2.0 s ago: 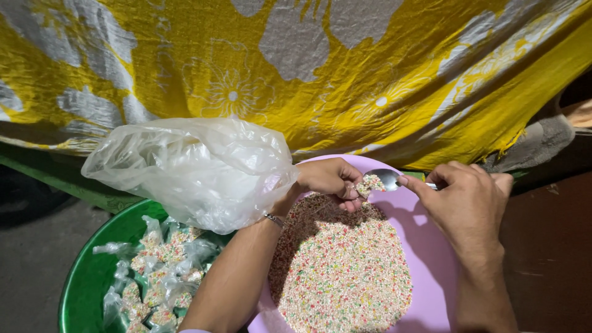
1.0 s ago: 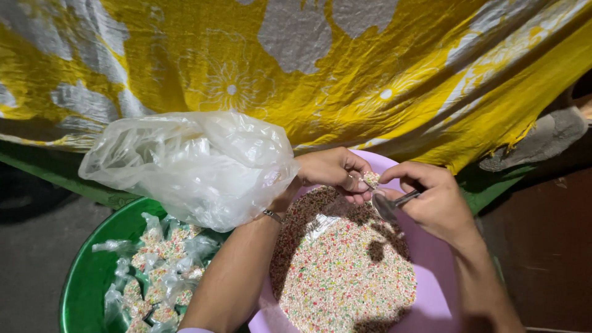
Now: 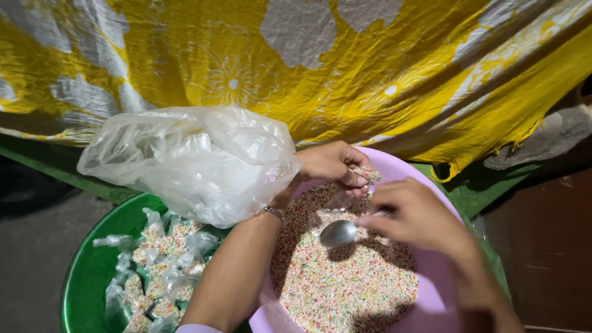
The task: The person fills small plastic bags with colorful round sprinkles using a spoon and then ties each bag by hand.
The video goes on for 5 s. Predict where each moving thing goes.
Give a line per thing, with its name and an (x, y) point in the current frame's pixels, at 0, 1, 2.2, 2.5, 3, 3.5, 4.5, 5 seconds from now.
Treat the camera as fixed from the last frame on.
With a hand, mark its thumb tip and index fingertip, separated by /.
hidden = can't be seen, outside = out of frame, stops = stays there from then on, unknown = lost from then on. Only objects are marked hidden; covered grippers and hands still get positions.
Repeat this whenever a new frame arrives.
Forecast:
metal spoon: (361, 225) (408, 189) (418, 169) (394, 189) (411, 188) (359, 243) (355, 240) (355, 240)
small clear plastic bag: (359, 182) (351, 185) (364, 185) (362, 186) (355, 191) (348, 182) (406, 164) (416, 160)
left hand: (366, 184)/(365, 185) (365, 190)/(363, 191) (373, 193)/(376, 191) (371, 196)/(377, 188) (364, 197)/(370, 191) (371, 168)/(372, 168) (377, 190)/(381, 185) (385, 175)/(383, 183)
right hand: (354, 226)/(378, 224) (415, 189)/(429, 196) (405, 178)/(415, 166) (380, 181)/(381, 172) (389, 172)/(390, 166) (361, 227)/(376, 224) (448, 144)/(441, 138) (474, 142)/(465, 144)

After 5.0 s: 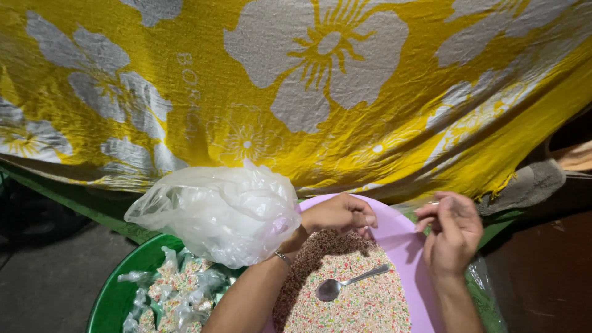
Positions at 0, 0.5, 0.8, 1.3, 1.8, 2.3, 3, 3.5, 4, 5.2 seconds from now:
small clear plastic bag: (400, 209) (401, 195) (398, 191) (387, 181) (359, 211) (357, 220) (369, 223) (363, 236) (368, 231) (357, 216)
left hand: (375, 221)/(373, 228) (365, 198)/(368, 192) (362, 192)/(362, 186) (351, 180)/(353, 180) (353, 206)/(358, 205) (368, 207)/(368, 209) (376, 204)/(380, 191) (370, 226)/(377, 223) (360, 219)/(349, 218) (361, 207)/(360, 203)
right hand: (445, 197)/(439, 198) (473, 196)/(466, 195) (472, 195)/(469, 194) (459, 208)/(484, 199) (366, 221)/(368, 216) (373, 225)/(365, 216) (379, 212)/(379, 201) (374, 227)/(378, 238) (367, 216)/(365, 229) (354, 226)/(370, 224)

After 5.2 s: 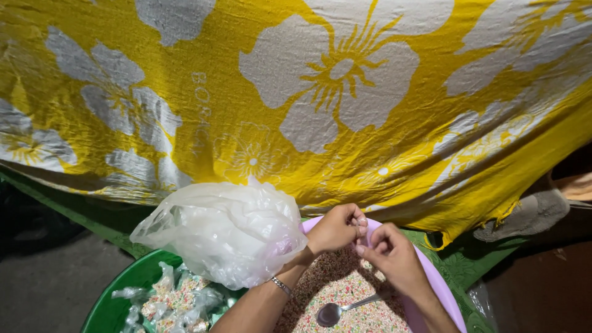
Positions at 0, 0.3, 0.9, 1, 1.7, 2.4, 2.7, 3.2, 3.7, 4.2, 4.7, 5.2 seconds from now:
small clear plastic bag: (361, 239) (366, 238) (374, 235) (375, 235) (387, 237) (384, 241) (382, 237) (370, 223) (373, 226) (374, 245) (369, 275) outside
left hand: (364, 229)/(364, 225) (367, 231)/(368, 232) (371, 237)/(375, 237) (373, 237)/(377, 237) (378, 226)/(387, 224) (377, 230)/(381, 227) (370, 216)/(375, 214) (361, 214)/(374, 216) (372, 219)/(381, 211) (368, 228)/(378, 215) (362, 270)/(363, 257) outside/(208, 322)
right hand: (357, 249)/(374, 248) (362, 248)/(359, 226) (372, 244)/(368, 239) (372, 244)/(370, 238) (384, 232)/(384, 237) (382, 235)/(372, 235) (376, 236)/(367, 226) (386, 227)/(384, 218) (379, 232)/(376, 226) (386, 237)/(384, 231) (359, 261)/(357, 249) (331, 300)/(336, 293)

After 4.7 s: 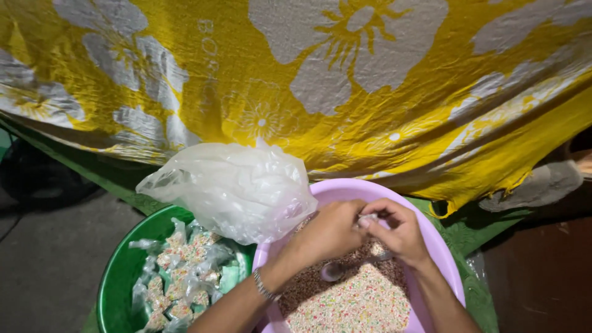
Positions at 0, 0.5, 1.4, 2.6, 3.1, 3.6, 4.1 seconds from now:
small clear plastic bag: (373, 236) (204, 285) hidden hidden hidden hidden hidden
small clear plastic bag: hidden hidden hidden (201, 164) (221, 213) (380, 230) (373, 210)
left hand: (366, 230)/(368, 218) (208, 290)/(218, 272) (247, 160)/(240, 156) (203, 190)/(204, 162) (228, 215)/(224, 220) (376, 243)/(374, 239) (383, 195)/(380, 154)
right hand: (363, 222)/(363, 211) (334, 258)/(339, 252) (331, 247)/(329, 236) (328, 249)/(327, 239) (328, 251)/(330, 242) (413, 177)/(393, 171) (381, 200)/(376, 199)

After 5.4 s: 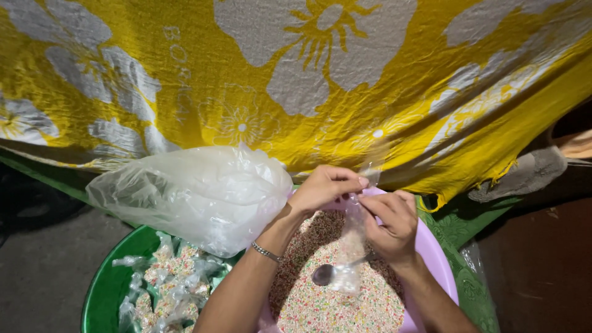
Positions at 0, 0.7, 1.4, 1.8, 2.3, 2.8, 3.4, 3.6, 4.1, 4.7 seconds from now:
metal spoon: (344, 266) (344, 266) (343, 269) (344, 247) (342, 239) (329, 254) (317, 269) (326, 254) (374, 220) (394, 212)
small clear plastic bag: (352, 236) (313, 228) (307, 226) (306, 226) (314, 229) (311, 230) (306, 230) (306, 230) (310, 227) (315, 228)
left hand: (365, 185)/(366, 186) (352, 173)/(354, 172) (348, 188)/(349, 189) (347, 187)/(350, 187) (351, 189)/(349, 189) (348, 194)/(345, 194) (339, 197)/(340, 199) (341, 200)/(342, 200) (335, 213)/(332, 213) (335, 214)/(332, 215)
right hand: (359, 203)/(356, 200) (329, 224)/(327, 219) (357, 258)/(351, 267) (353, 243)/(350, 247) (338, 238)/(342, 234) (327, 255)/(334, 252) (317, 266)/(328, 264) (318, 258)/(326, 256) (376, 220)/(387, 221) (396, 213)/(406, 217)

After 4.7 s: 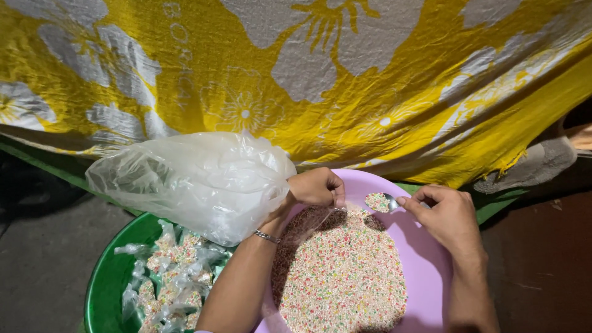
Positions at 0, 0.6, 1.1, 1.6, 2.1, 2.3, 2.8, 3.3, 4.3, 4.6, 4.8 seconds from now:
metal spoon: (401, 203) (400, 206) (400, 206) (400, 205) (401, 205) (400, 205) (398, 205) (399, 206) (394, 216) stops
small clear plastic bag: (319, 218) (319, 218) (319, 218) (320, 218) (317, 215) (316, 215) (316, 214) (317, 214) (331, 229) stops
left hand: (340, 204)/(337, 205) (339, 209)/(338, 208) (338, 204)/(341, 208) (340, 203)/(342, 207) (333, 193)/(343, 199) (346, 195)/(342, 203) (345, 199)/(344, 202) (348, 201)/(345, 203) (351, 214)/(353, 222) (350, 222)/(354, 226) (352, 223)/(350, 220)
right hand: (402, 203)/(412, 208) (402, 207)/(412, 213) (401, 202)/(413, 209) (401, 202)/(413, 209) (400, 202)/(412, 209) (400, 201)/(413, 209) (398, 201)/(410, 209) (399, 203)/(412, 210) (392, 215)/(408, 217) stops

